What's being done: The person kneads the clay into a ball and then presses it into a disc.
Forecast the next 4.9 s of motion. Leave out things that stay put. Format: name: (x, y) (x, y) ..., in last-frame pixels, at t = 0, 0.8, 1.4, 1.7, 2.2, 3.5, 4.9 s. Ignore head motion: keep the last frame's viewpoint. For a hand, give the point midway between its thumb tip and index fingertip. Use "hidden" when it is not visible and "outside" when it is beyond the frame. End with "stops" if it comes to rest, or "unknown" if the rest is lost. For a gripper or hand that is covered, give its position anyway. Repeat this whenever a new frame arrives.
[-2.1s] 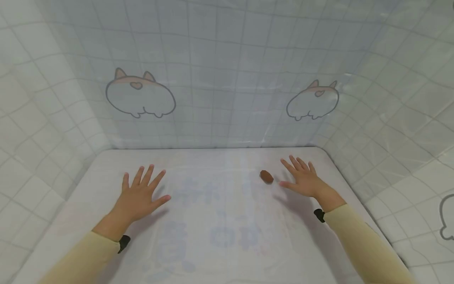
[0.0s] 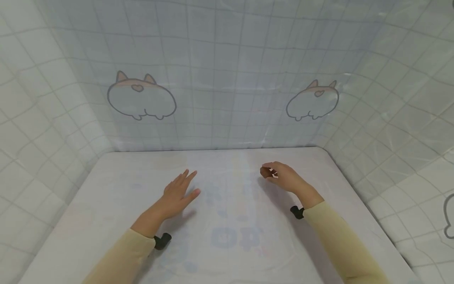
brown clay lump: (266, 172) (252, 168) (237, 171) (228, 175) (216, 184) (221, 184) (233, 184)
left hand: (190, 182) (194, 166) (201, 162) (199, 159) (197, 159) (198, 157) (219, 168)
right hand: (259, 174) (244, 170) (230, 175) (221, 178) (210, 186) (217, 169) (233, 151)

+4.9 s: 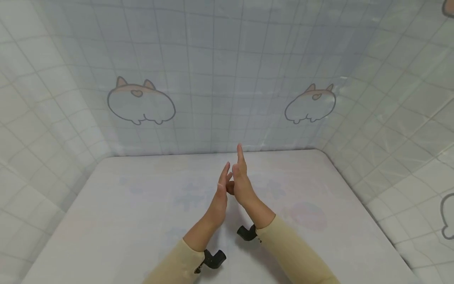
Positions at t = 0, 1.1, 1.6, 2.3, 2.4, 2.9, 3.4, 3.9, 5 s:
brown clay lump: (231, 188) (220, 192) (231, 193) (226, 190) (226, 189) (224, 191) (231, 193) stops
left hand: (218, 172) (204, 161) (220, 173) (211, 169) (209, 166) (207, 159) (216, 169) (218, 177) unknown
right hand: (231, 155) (218, 181) (231, 164) (224, 166) (224, 169) (225, 179) (233, 170) (231, 157) (236, 170)

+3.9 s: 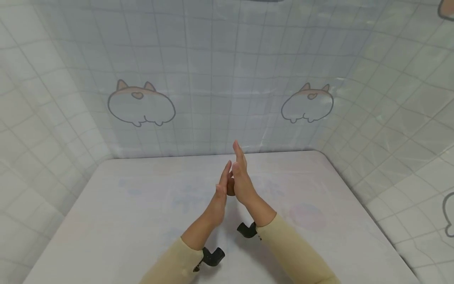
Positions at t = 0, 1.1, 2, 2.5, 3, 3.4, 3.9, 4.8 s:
right hand: (228, 153) (234, 164) (240, 155) (228, 170) (230, 171) (236, 160) (233, 160) (228, 172)

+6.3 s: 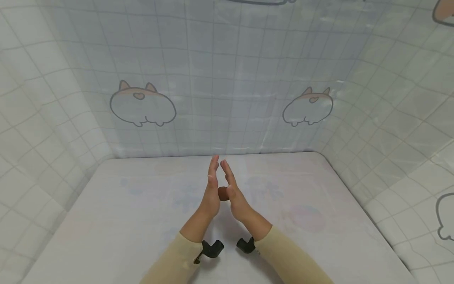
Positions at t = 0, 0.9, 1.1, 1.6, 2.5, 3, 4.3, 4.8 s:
left hand: (207, 165) (220, 174) (222, 176) (218, 175) (204, 166) (210, 170) (209, 169) (199, 162)
right hand: (221, 173) (233, 163) (234, 161) (229, 166) (216, 183) (221, 179) (220, 166) (215, 175)

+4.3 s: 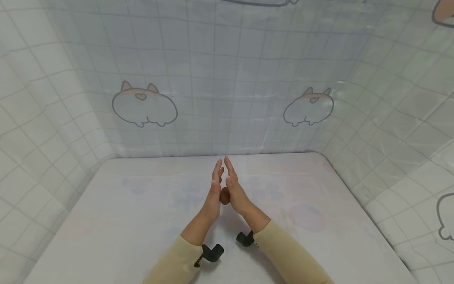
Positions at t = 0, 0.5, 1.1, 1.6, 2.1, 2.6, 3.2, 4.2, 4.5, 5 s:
left hand: (210, 170) (200, 162) (211, 169) (214, 170) (209, 164) (206, 158) (215, 167) (212, 169) (207, 164) (199, 160)
right hand: (221, 167) (216, 176) (218, 171) (222, 164) (218, 174) (219, 180) (225, 172) (224, 171) (222, 175) (216, 182)

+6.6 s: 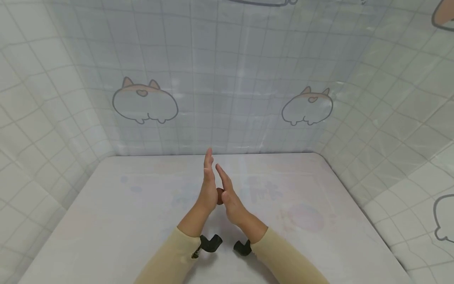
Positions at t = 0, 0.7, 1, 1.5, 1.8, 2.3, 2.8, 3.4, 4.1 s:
brown clay lump: (220, 196) (227, 200) (229, 198) (228, 195) (225, 193) (221, 194) (226, 195) (230, 193) (225, 194)
left hand: (202, 158) (214, 167) (219, 169) (216, 169) (210, 167) (206, 159) (215, 166) (217, 170) (210, 162)
right hand: (215, 179) (223, 177) (226, 170) (225, 164) (222, 166) (217, 174) (222, 169) (227, 159) (222, 173)

